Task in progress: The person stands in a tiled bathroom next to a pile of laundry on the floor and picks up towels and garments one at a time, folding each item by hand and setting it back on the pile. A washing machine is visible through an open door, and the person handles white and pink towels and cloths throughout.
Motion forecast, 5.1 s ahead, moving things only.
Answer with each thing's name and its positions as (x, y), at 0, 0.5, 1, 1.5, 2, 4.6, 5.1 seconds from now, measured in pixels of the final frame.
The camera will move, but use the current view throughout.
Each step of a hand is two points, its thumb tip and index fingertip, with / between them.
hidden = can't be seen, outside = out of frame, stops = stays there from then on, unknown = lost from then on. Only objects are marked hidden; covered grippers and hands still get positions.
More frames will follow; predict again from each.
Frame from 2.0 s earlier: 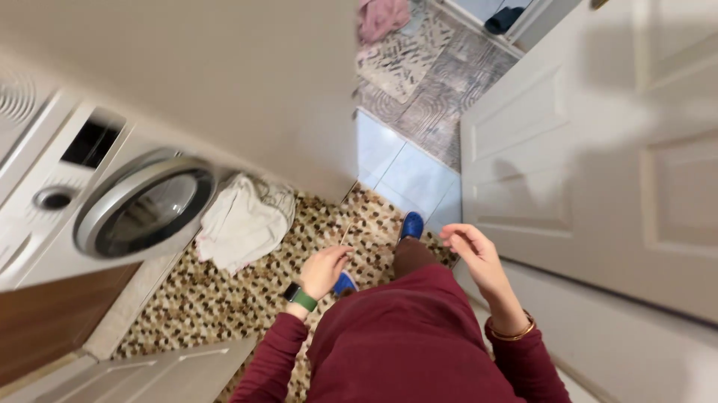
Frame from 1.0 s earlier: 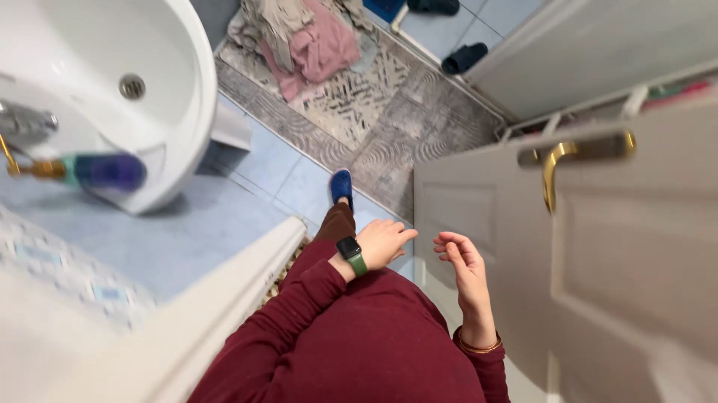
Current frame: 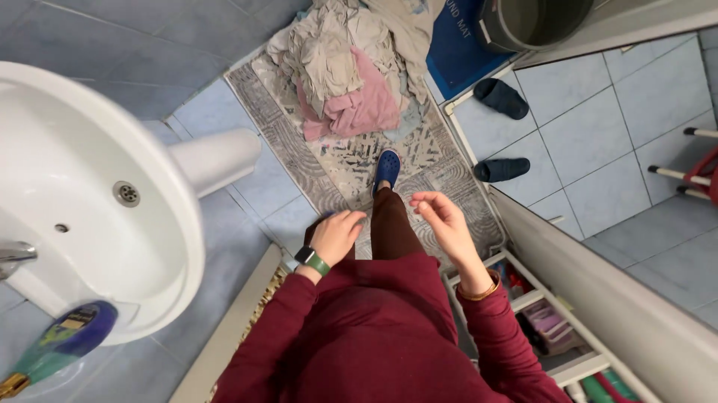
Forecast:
cream-white garment: (329, 63) (329, 63) (354, 84) (369, 62) (459, 89) hidden outside
left hand: (359, 227)/(362, 217) (341, 103)/(337, 111) (343, 85)/(342, 81) (401, 96)/(408, 86) (436, 5)/outside unknown
right hand: (421, 207)/(413, 200) (429, 131)/(423, 128) (422, 138)/(417, 133) (407, 124)/(420, 95) (526, 92)/(563, 67) unknown

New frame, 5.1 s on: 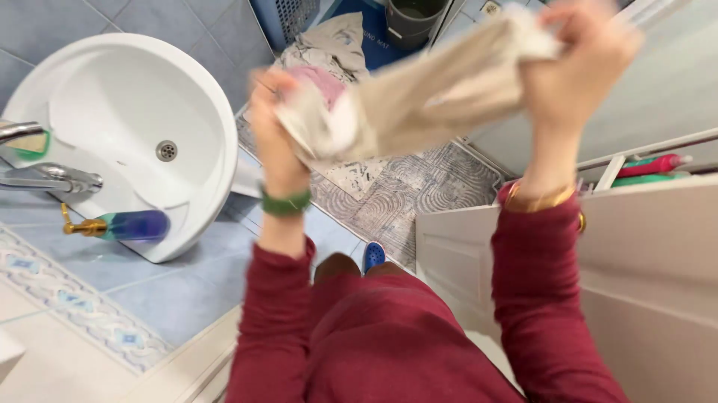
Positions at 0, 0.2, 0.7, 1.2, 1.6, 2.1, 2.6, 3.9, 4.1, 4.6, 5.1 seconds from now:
cream-white garment: (415, 98) (420, 203) outside outside outside outside outside outside outside hidden hidden
left hand: (272, 80)/(287, 82) (381, 233)/(374, 216) outside outside outside outside outside outside outside outside/(427, 399) (367, 170)/(370, 161)
right hand: (539, 28)/(554, 29) (488, 184)/(475, 184) outside outside outside outside outside outside outside outside/(440, 401) (382, 190)/(380, 173)

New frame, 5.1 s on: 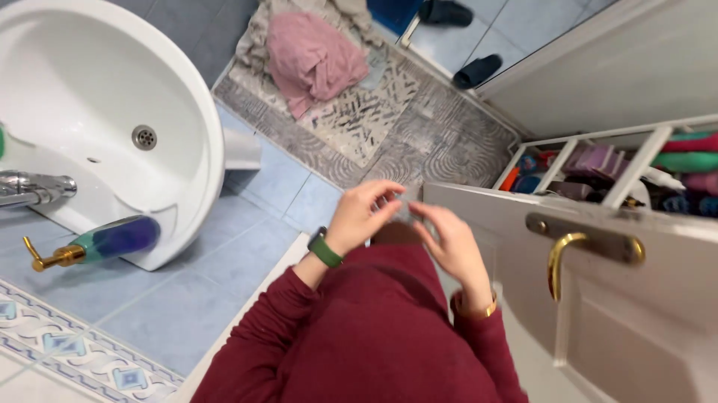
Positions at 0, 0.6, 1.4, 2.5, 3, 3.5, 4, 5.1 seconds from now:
pink garment: (312, 58) (312, 58) (301, 25) outside outside outside outside (405, 157)
left hand: (399, 205)/(402, 190) (341, 22)/(339, 16) (304, 2)/outside outside outside outside outside (427, 146)/(429, 143)
right hand: (416, 225)/(413, 202) outside outside outside outside outside unknown

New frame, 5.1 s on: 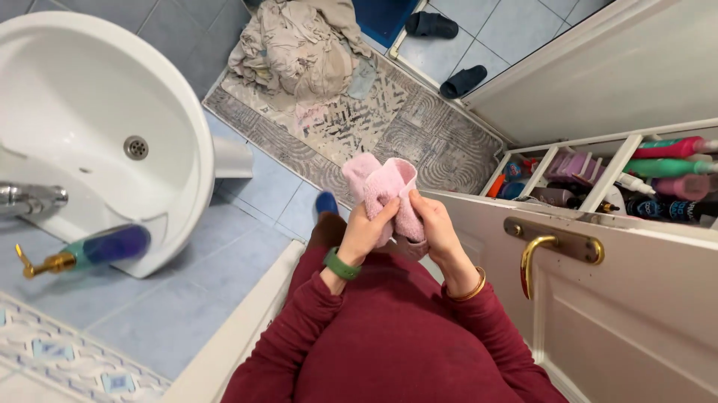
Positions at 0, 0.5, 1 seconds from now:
pink garment: (385, 196) (383, 352) outside
left hand: (393, 201)/(398, 195) outside/(408, 368) outside
right hand: (418, 193)/(399, 203) (406, 356)/(400, 368) outside

